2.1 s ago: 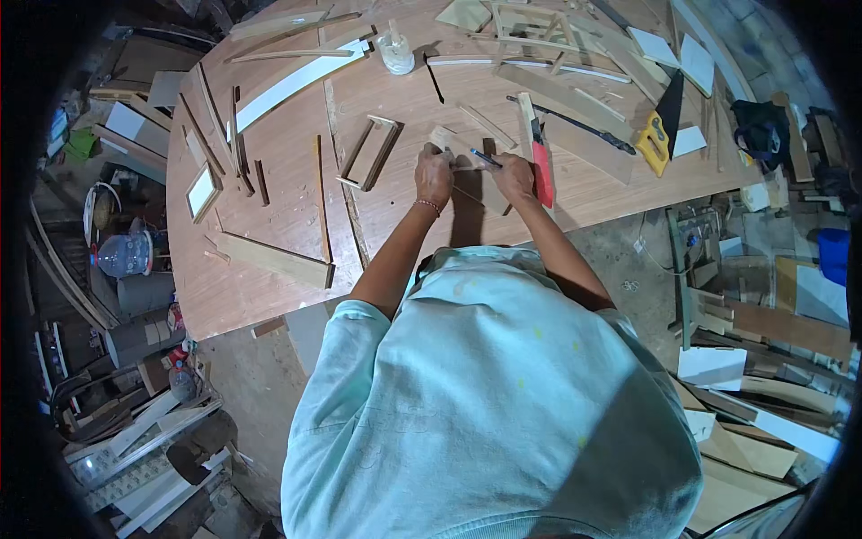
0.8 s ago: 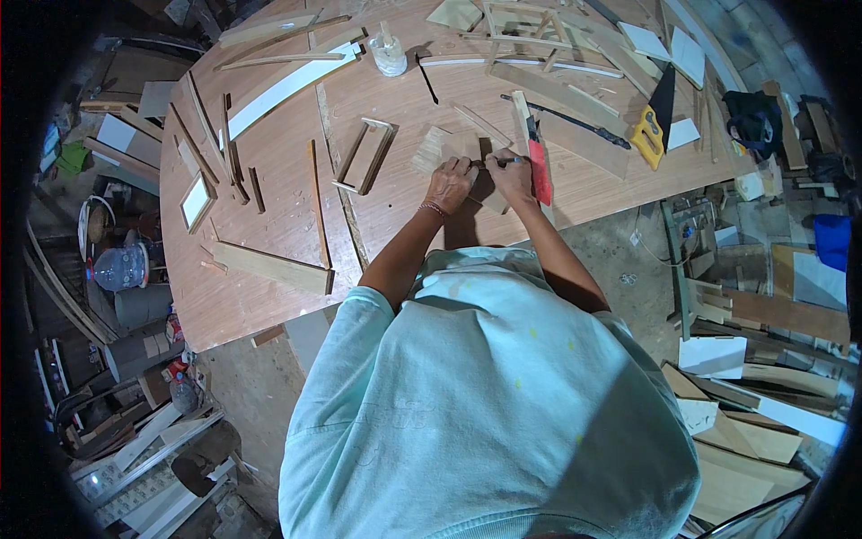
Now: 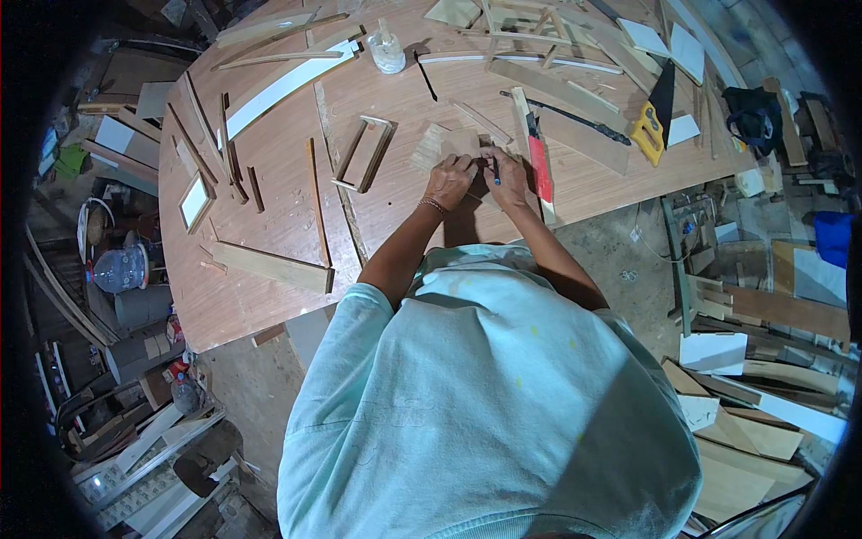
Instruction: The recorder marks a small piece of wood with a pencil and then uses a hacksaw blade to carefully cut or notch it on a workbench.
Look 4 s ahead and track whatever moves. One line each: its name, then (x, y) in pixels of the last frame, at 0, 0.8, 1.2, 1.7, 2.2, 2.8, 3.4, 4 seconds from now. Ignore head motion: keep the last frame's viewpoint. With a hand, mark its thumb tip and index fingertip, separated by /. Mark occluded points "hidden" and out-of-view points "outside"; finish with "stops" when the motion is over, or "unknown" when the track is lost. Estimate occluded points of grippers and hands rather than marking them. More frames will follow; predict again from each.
blue marking pencil: (496, 172) (487, 143) (486, 143) (488, 147) (487, 146) (487, 148) (501, 168) (512, 178)
right hand: (487, 168)/(487, 152) (483, 147)/(484, 139) (485, 146)/(484, 140) (483, 150)/(481, 144) (483, 152)/(483, 143) (482, 150)/(484, 143) (490, 163)/(495, 160) (489, 172)/(493, 170)

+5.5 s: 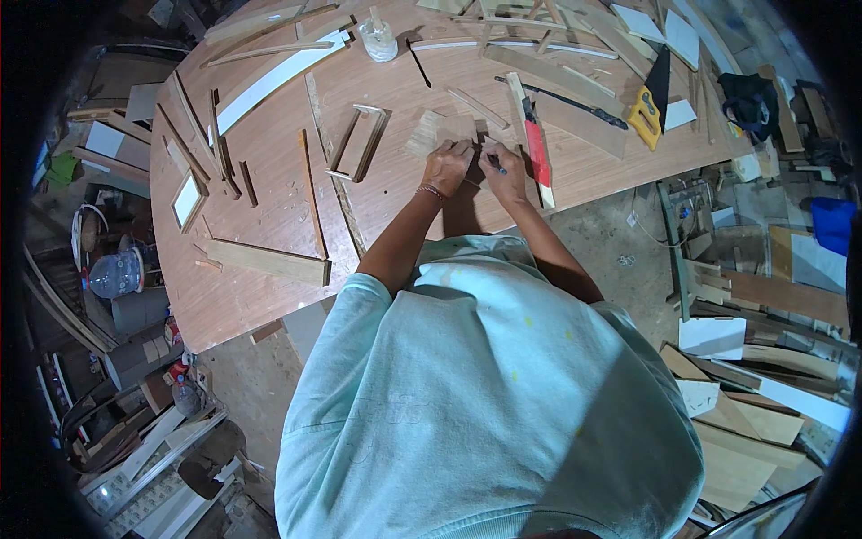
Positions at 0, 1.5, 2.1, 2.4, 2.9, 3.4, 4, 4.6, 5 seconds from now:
blue marking pencil: (494, 163) (482, 139) (484, 137) (483, 138) (512, 121) (526, 121) (516, 119) (515, 114) (504, 132)
small flat wood strip: (477, 148) (462, 151) (457, 150) (458, 149) (465, 147) (469, 148) (473, 153) (483, 148) (476, 153)
left hand: (464, 161)/(469, 151) (438, 139)/(445, 130) (439, 149)/(433, 153) (437, 149)/(429, 151) (437, 156)/(427, 151) (449, 160)/(441, 142) (450, 164)/(448, 155) (468, 158)/(462, 145) (466, 161)/(462, 151)
right hand: (482, 157)/(486, 151) (476, 141)/(481, 132) (477, 142)/(480, 133) (477, 139)/(479, 133) (482, 124)/(492, 119) (500, 121)/(510, 123) (483, 121)/(491, 115) (496, 108)/(491, 118) (482, 136)/(482, 140)

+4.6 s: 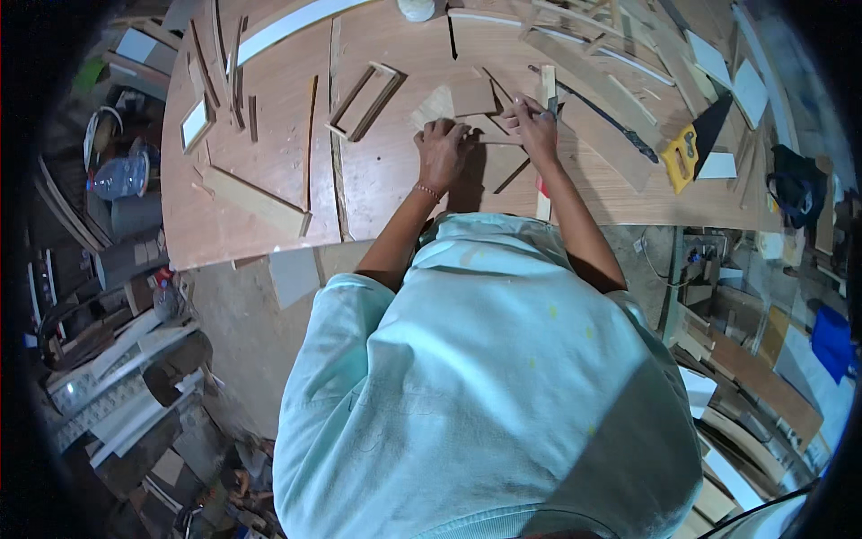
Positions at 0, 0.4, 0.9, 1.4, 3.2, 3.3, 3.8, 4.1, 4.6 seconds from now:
blue marking pencil: (532, 112) (515, 127) (512, 127) (510, 128) (511, 126) (511, 126) (502, 127) (508, 124) (510, 120)
right hand: (512, 100)/(505, 109) (490, 126)/(488, 130) (486, 131)/(490, 136) (483, 132)/(490, 138) (486, 125)/(490, 133) (485, 126)/(489, 134) (481, 134)/(491, 137) (483, 130)/(491, 135) (487, 127)/(492, 132)

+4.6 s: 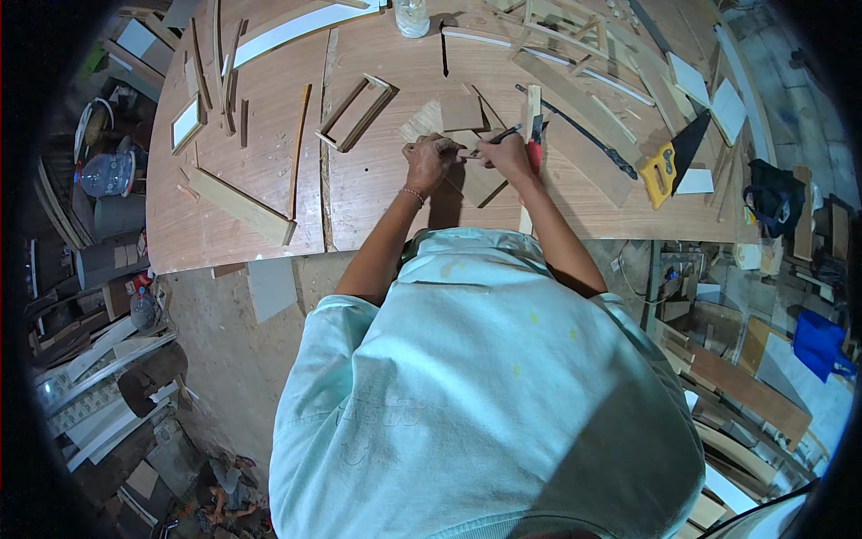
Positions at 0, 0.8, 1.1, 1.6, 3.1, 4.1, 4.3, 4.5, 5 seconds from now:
blue marking pencil: (501, 136) (521, 133) (525, 135) (513, 139) (496, 108) stops
small flat wood strip: (470, 154) (477, 154) (479, 156) (468, 159) (488, 174) (498, 178) (520, 180) (533, 182) (559, 196)
red utility knife: (535, 154) (535, 154) (535, 154) (535, 154) (532, 120) (520, 128) stops
pale wooden batten: (529, 128) (529, 128) (529, 128) (529, 128) (537, 118) (526, 146) stops
left hand: (453, 156)/(456, 145) (451, 159)/(449, 147) (449, 159)/(447, 148) (444, 135)/(444, 133) (463, 177)/(462, 166) (487, 179)/(481, 171) (504, 179)/(502, 170) (525, 180)/(522, 177) (536, 196)/(536, 185)
right hand: (479, 141)/(483, 147) (503, 125)/(499, 130) (507, 127)/(502, 129) (505, 139)/(506, 125) (526, 143)/(542, 135) (521, 150)/(536, 138) (541, 148)/(553, 135) (558, 159)/(564, 150) (601, 161)/(604, 151)

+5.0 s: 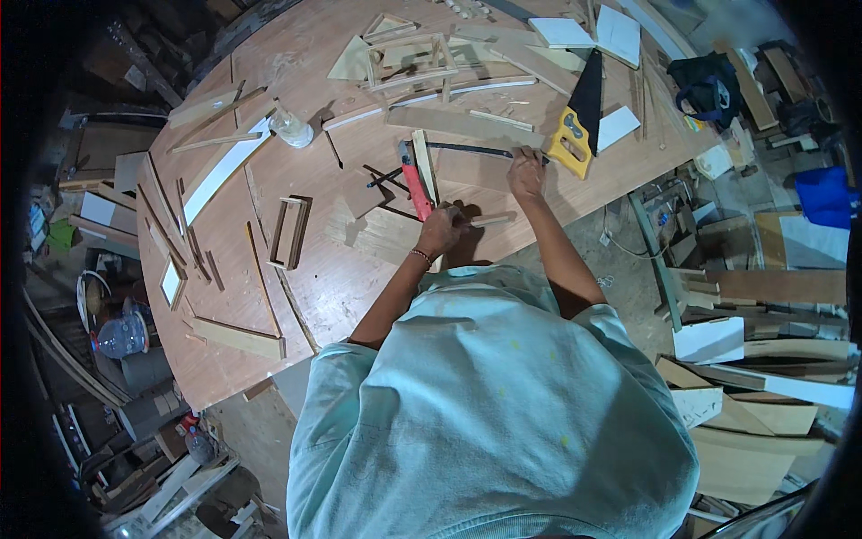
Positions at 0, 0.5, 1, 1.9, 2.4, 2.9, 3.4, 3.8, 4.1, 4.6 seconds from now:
small flat wood strip: (488, 218) (490, 210) (506, 222) (509, 229) (519, 249) (518, 242) (520, 250) stops
hacksaw blade with dark grip: (480, 150) (484, 152) (505, 165) (535, 213) (529, 240) (520, 241) stops
left hand: (466, 229)/(462, 219) (469, 224)/(463, 213) (486, 228)/(485, 219) (488, 228)/(492, 221) (501, 243)/(500, 234) (513, 216)/(508, 209) (513, 220)/(508, 215) (514, 220)/(507, 215) stops
right hand: (516, 163)/(514, 152) (514, 152)/(514, 147) (528, 183)/(538, 174) (521, 258)/(526, 256) (501, 278)/(511, 270) (485, 279)/(513, 268) (476, 286)/(507, 271) stops

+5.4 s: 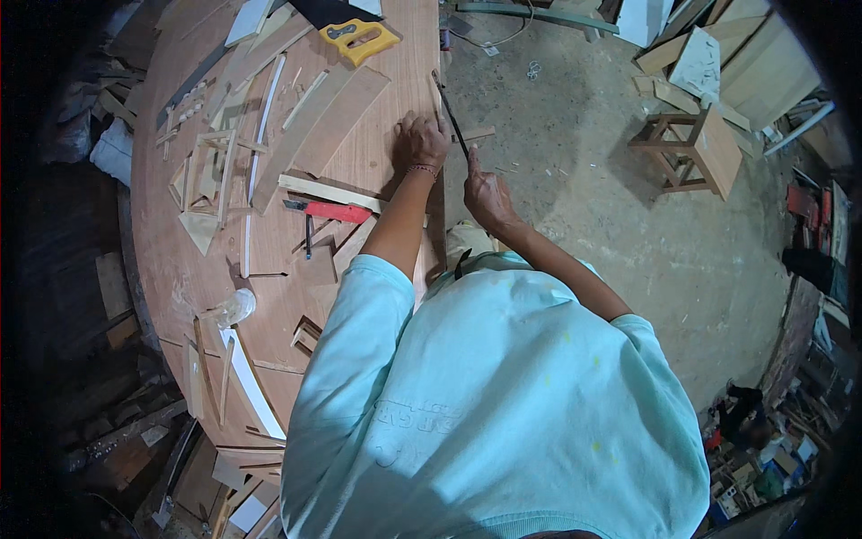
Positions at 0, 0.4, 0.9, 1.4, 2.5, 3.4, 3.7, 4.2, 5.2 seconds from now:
right hand: (475, 184)/(482, 148) (474, 181)/(482, 152) (467, 173)/(480, 154) (469, 177)/(482, 151) (471, 178)/(480, 151) (464, 163)/(474, 152) (473, 183)/(481, 162) stops

